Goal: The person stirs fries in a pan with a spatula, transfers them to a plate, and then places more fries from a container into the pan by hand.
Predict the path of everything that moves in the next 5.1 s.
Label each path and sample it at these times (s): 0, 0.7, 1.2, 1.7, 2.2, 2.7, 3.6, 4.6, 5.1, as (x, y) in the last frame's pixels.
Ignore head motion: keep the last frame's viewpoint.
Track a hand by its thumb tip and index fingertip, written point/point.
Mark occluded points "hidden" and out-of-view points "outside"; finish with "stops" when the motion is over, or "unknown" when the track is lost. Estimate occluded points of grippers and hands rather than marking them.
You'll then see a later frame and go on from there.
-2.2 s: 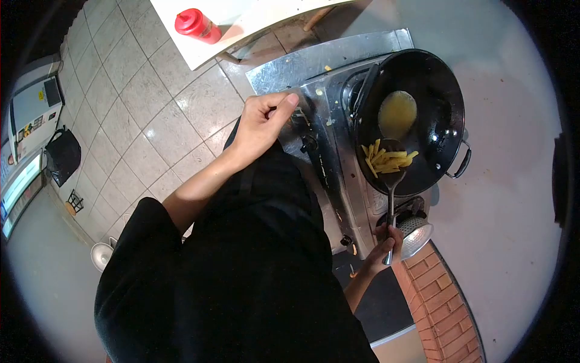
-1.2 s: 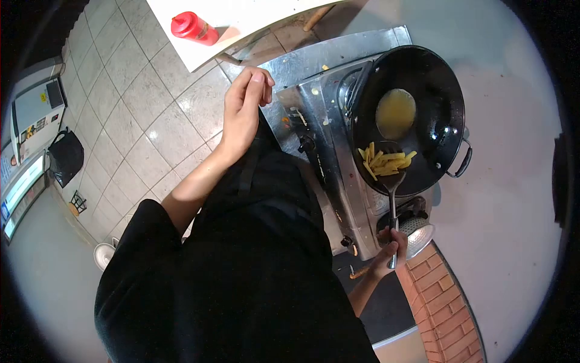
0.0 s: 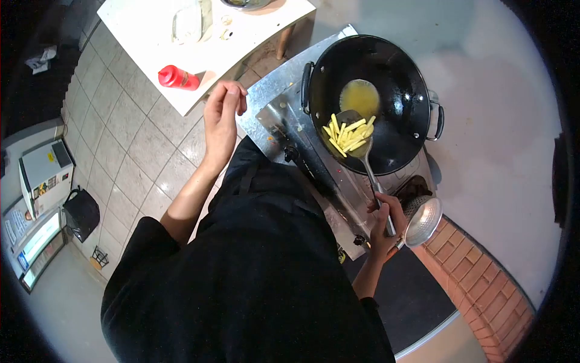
slotted metal spatula: (369, 169) (364, 178) (364, 180) (365, 181) (365, 182) (370, 184) (368, 185) (374, 181) (378, 182)
bunch of golden cooked fries: (349, 134) (350, 138) (362, 144) (360, 143) (352, 139) (355, 144) (354, 144) (358, 146) (359, 149)
left hand: (236, 86)/(246, 96) (319, 122)/(324, 119) (367, 127)/(381, 123) (367, 123)/(380, 116) (279, 104)/(274, 110) (266, 125)/(252, 145) unknown
right hand: (385, 203)/(379, 196) (369, 213)/(367, 203) (367, 213)/(365, 205) (367, 212)/(365, 203) (368, 212)/(366, 204) (376, 215)/(372, 206) (374, 215)/(369, 207) (389, 202)/(380, 196) (394, 200)/(385, 197)

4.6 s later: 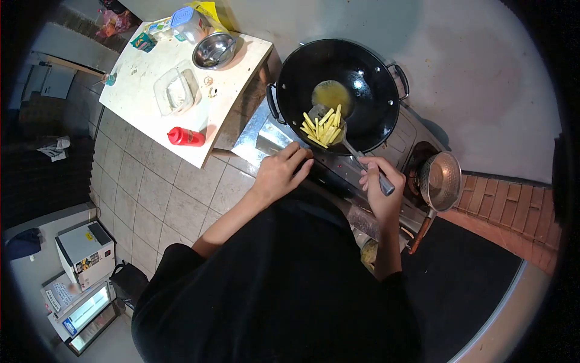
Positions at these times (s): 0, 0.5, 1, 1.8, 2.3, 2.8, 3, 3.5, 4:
left hand: (311, 163)/(307, 157) (315, 164)/(317, 155) (317, 164)/(315, 153) (305, 175)/(307, 164) (323, 168)/(321, 151) (309, 147)/(302, 133) (303, 151)/(297, 143) (316, 153)/(308, 144) (319, 149)/(313, 140)
right hand: (373, 162)/(364, 161) (377, 158)/(367, 158) (379, 154)/(369, 155) (383, 151)/(370, 153) (384, 152)/(372, 154) (388, 145)/(375, 149) (387, 147)/(374, 151) (386, 155)/(375, 157) (387, 154)/(376, 156)

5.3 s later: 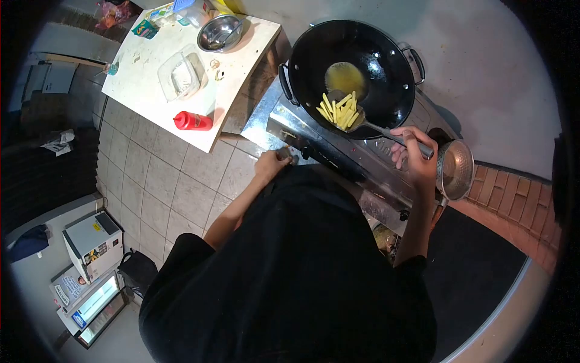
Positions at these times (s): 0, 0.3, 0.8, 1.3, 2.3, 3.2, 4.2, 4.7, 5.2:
slotted metal spatula: (373, 128) (373, 128) (374, 129) (380, 133) (398, 114) (410, 117) outside outside outside
bunch of golden cooked fries: (339, 111) (340, 111) (340, 112) (343, 112) (352, 90) (370, 79) (369, 351) outside outside
left hand: (291, 159)/(279, 161) (292, 164)/(282, 162) (280, 159)/(273, 161) (335, 127)/(329, 111) (259, 139)/(260, 134) (239, 142)/(243, 138) (388, 343)/(386, 352) outside outside
right hand: (406, 131)/(393, 134) (405, 131)/(393, 135) (407, 132)/(396, 136) (410, 139)/(398, 140) (435, 124)/(419, 124) (452, 142)/(435, 134) outside outside outside

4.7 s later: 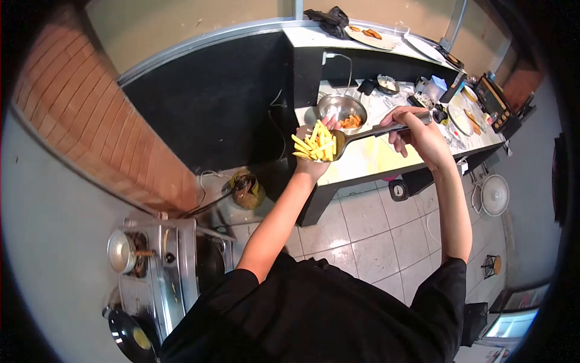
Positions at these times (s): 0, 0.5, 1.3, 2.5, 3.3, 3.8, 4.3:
slotted metal spatula: (362, 135) (389, 65) (400, 29) (401, 26) (401, 26) (406, 24) (410, 28)
bunch of golden cooked fries: (314, 143) (356, 71) (378, 36) (375, 33) (373, 41) stops
left hand: (312, 129)/(329, 117) (326, 81)/(346, 79) (366, 35)/(365, 36) (358, 34)/(355, 32) (369, 25)/(372, 18) (369, 29)/(367, 27) (344, 103)/(343, 105)
right hand: (401, 113)/(387, 124) (414, 53)/(405, 60) (411, 21)/(406, 26) (407, 19)/(403, 24) (402, 31)/(399, 28) (410, 33)/(407, 29) (422, 34)/(416, 36)

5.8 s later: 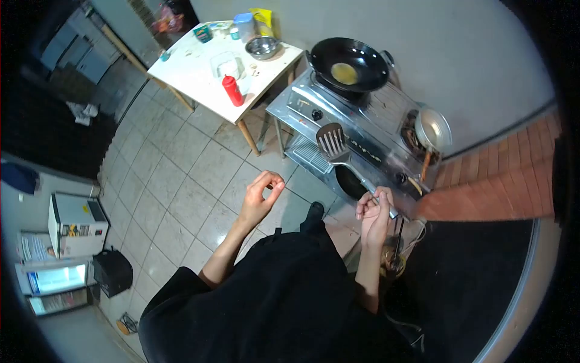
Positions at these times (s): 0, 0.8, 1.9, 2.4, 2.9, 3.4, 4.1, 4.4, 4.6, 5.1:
slotted metal spatula: (356, 172) (292, 60) (256, 44) (262, 42) stops
clear plastic container of raw fries: (227, 66) (227, 66) (210, 50) (209, 33) (228, 22) (241, 22) (265, 26) (273, 31) (276, 32) (279, 32)
left hand: (282, 184)/(279, 183) (202, 75)/(201, 79) (205, 63)/(200, 60) (204, 43)/(195, 43) (219, 31)/(213, 27) (229, 28)/(224, 25) (253, 31)/(249, 29) (261, 35)/(253, 33) (263, 36)/(255, 34) (267, 37)/(260, 31)
right hand: (386, 192)/(377, 195) (309, 76)/(304, 82) (266, 47)/(269, 48) (266, 39)/(274, 39) (239, 31)/(239, 30) (248, 34)/(249, 33) (347, 60)/(351, 59) (355, 66)/(358, 63) (341, 33)/(342, 28) (281, 39)/(275, 31)

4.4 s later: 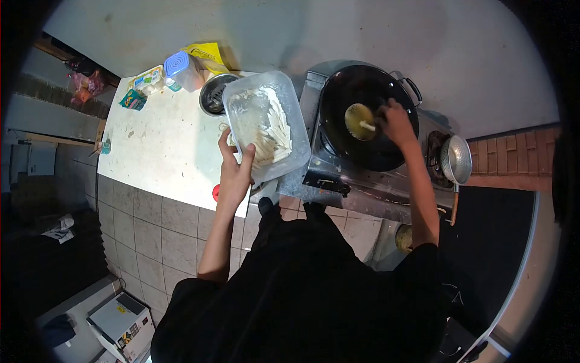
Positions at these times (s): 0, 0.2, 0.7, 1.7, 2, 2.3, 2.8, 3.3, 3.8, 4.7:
clear plastic container of raw fries: (266, 125) (274, 128) (292, 139) (284, 137) (285, 138) (285, 139) (277, 142) (271, 142) (269, 146) (254, 159)
left hand: (251, 145)/(227, 129) (258, 148)/(233, 131) (274, 161)/(245, 134) (271, 168)/(240, 144) (274, 169)/(242, 145) (273, 169)/(243, 146) (265, 166)/(237, 147) (260, 167)/(231, 151) (255, 170)/(226, 146) (234, 184)/(213, 157)
right hand: (380, 121)/(382, 114) (390, 116)/(390, 107) (296, 152)/(276, 133) (281, 166)/(274, 145) (282, 163)/(274, 142) (283, 162)/(275, 138) (365, 118)/(359, 93) (395, 105)/(390, 92) (287, 160)/(271, 141) (269, 154)/(252, 144)

